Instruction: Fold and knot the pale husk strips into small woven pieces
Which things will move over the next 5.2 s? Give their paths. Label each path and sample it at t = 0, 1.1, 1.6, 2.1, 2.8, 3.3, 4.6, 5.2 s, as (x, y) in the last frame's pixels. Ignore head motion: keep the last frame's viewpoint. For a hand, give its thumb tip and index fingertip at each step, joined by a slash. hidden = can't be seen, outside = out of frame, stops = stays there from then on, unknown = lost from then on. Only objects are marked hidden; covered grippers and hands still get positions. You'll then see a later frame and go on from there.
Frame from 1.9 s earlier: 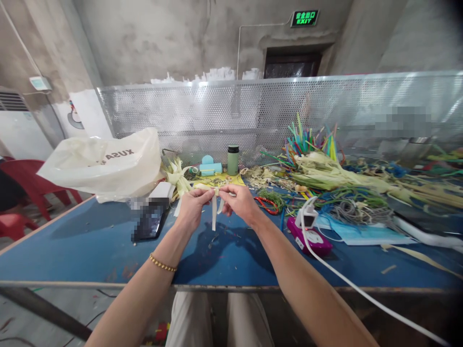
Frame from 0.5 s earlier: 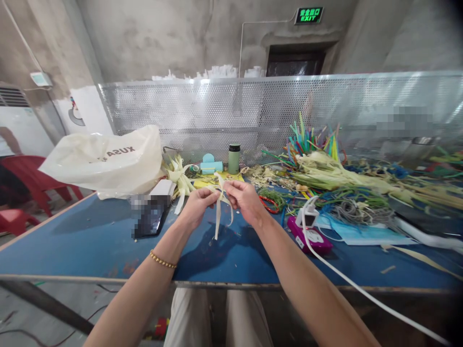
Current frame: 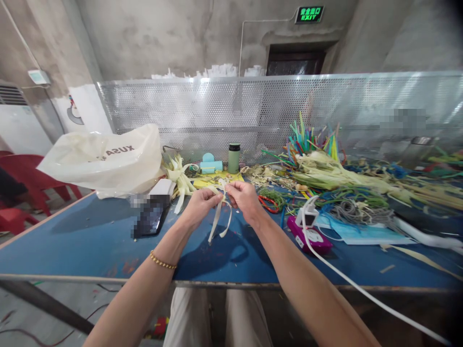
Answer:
left hand: (228, 196)/(223, 204) (228, 203)/(225, 205) (230, 205)/(223, 208) (225, 199)/(219, 202) (220, 191)/(217, 196) (218, 189)/(213, 196) (218, 187)/(216, 190) (222, 189)/(222, 195)
right hand: (223, 185)/(229, 192) (221, 191)/(222, 195) (220, 192)/(220, 195) (224, 185)/(223, 191) (216, 194)/(222, 205) (216, 195)/(222, 205) (219, 192)/(221, 197) (221, 185)/(224, 196)

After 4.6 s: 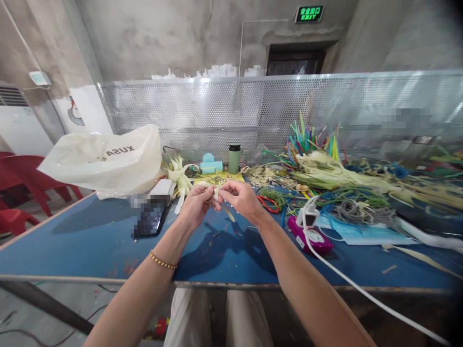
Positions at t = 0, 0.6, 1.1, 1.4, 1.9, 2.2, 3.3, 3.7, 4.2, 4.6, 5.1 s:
left hand: (218, 187)/(216, 190) (222, 190)/(222, 195) (223, 192)/(224, 204) (227, 195)/(226, 202) (229, 202)/(226, 201) (227, 197)/(222, 197) (216, 189)/(213, 191) (219, 190)/(216, 197) (219, 191)/(213, 196) (219, 191)/(212, 196) (222, 192)/(216, 196)
right hand: (219, 193)/(221, 197) (221, 185)/(224, 196) (224, 186)/(230, 192) (224, 185)/(229, 192) (226, 187)/(225, 194) (226, 188)/(223, 191) (217, 199)/(221, 208) (219, 191)/(219, 194) stops

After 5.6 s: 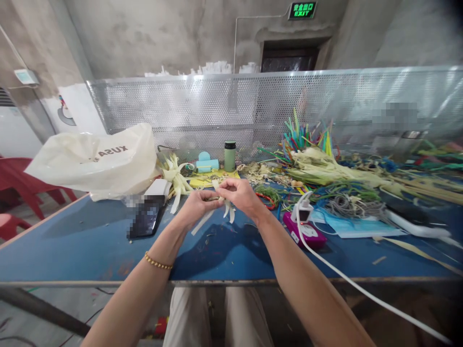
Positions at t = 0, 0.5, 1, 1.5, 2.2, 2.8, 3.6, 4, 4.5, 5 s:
pale husk strip piece: (224, 200) (222, 202) (220, 199) (219, 197) (216, 194) (215, 198) (214, 197) (211, 196) (221, 198) (223, 193)
left hand: (226, 203)/(224, 202) (223, 200)/(218, 208) (221, 197)/(217, 203) (219, 194)/(212, 202) (217, 193)/(212, 199) (216, 189)/(214, 193) (214, 189)/(211, 192) (214, 190)/(209, 197) (222, 196)/(219, 202) (224, 193)/(219, 201)
right hand: (216, 191)/(218, 193) (215, 190)/(219, 195) (217, 185)/(218, 195) (219, 190)/(222, 195) (224, 184)/(225, 189) (215, 194)/(219, 202) (215, 195)/(216, 201) (218, 193)/(223, 201) (218, 182)/(217, 190) (223, 181)/(225, 185)

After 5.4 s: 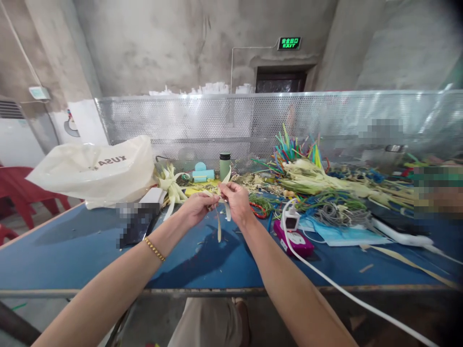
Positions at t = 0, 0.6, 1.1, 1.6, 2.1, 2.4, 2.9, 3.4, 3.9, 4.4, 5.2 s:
pale husk strip piece: (220, 200) (213, 200) (212, 199) (211, 199) (208, 197) stops
left hand: (223, 199)/(217, 201) (213, 197)/(210, 197) (214, 200)/(212, 199) (214, 200)/(212, 201) (214, 197)/(210, 197) (213, 197)/(210, 197) (210, 196)/(209, 197) (210, 196)/(209, 199) (209, 196)/(208, 197) (209, 195)/(207, 197) (210, 192)/(207, 197)
right hand: (219, 184)/(223, 190) (218, 191)/(220, 197) (214, 197)/(215, 195) (214, 197)/(212, 198) (213, 196)/(212, 197) (216, 194)/(214, 197) (212, 190)/(215, 191) (207, 195)/(213, 197) (207, 193)/(212, 195) (207, 193)/(211, 195) (216, 189)/(218, 191)

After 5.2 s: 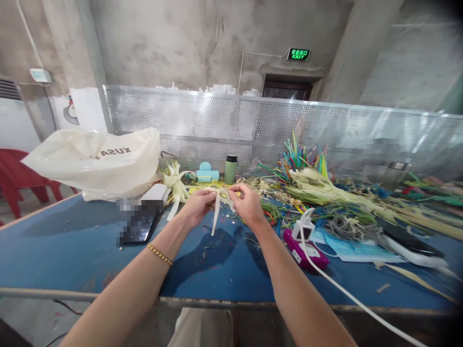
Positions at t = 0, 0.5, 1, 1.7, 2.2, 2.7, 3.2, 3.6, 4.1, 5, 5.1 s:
pale husk strip piece: (218, 198) (222, 199) (221, 200) (223, 202) (232, 209) (231, 206) (231, 209) (227, 204) (221, 200) stops
left hand: (222, 194)/(219, 199) (227, 196)/(221, 202) (224, 195)/(220, 200) (226, 199)/(222, 205) (233, 213)/(227, 221) (233, 211)/(225, 220) (234, 213)/(230, 216) (230, 205)/(226, 211) (223, 200)/(221, 202) (224, 198)/(219, 197) (224, 197)/(219, 197)
right hand: (228, 192)/(229, 194) (222, 198)/(221, 204) (218, 197)/(223, 207) (226, 194)/(230, 204) (226, 195)/(230, 197) (231, 187)/(234, 191) (229, 189)/(230, 189) (228, 191)/(227, 192) (222, 196)/(221, 198) (231, 189)/(228, 194) (227, 193)/(229, 202)

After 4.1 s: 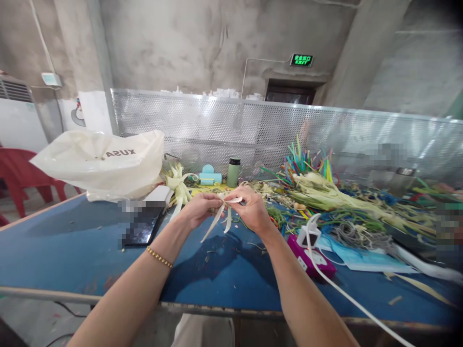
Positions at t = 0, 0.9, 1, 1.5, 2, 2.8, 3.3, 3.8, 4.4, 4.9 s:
pale husk strip piece: (224, 203) (225, 202) (225, 203) (223, 202) (226, 210) (227, 211) (214, 202) (220, 199) (226, 198) (225, 199)
left hand: (226, 204)/(224, 206) (227, 201)/(222, 200) (227, 201)/(222, 200) (228, 201)/(223, 200) (231, 212)/(231, 202) (233, 216)/(229, 217) (216, 195)/(210, 196) (223, 199)/(218, 200) (225, 201)/(223, 201) (226, 200)/(223, 201)
right hand: (225, 200)/(225, 202) (235, 193)/(231, 198) (230, 196)/(232, 205) (232, 196)/(231, 205) (230, 207)/(228, 211) (240, 196)/(232, 197) (223, 205)/(214, 201) (221, 199)/(221, 204) (225, 197)/(230, 202) (227, 197)/(228, 202)

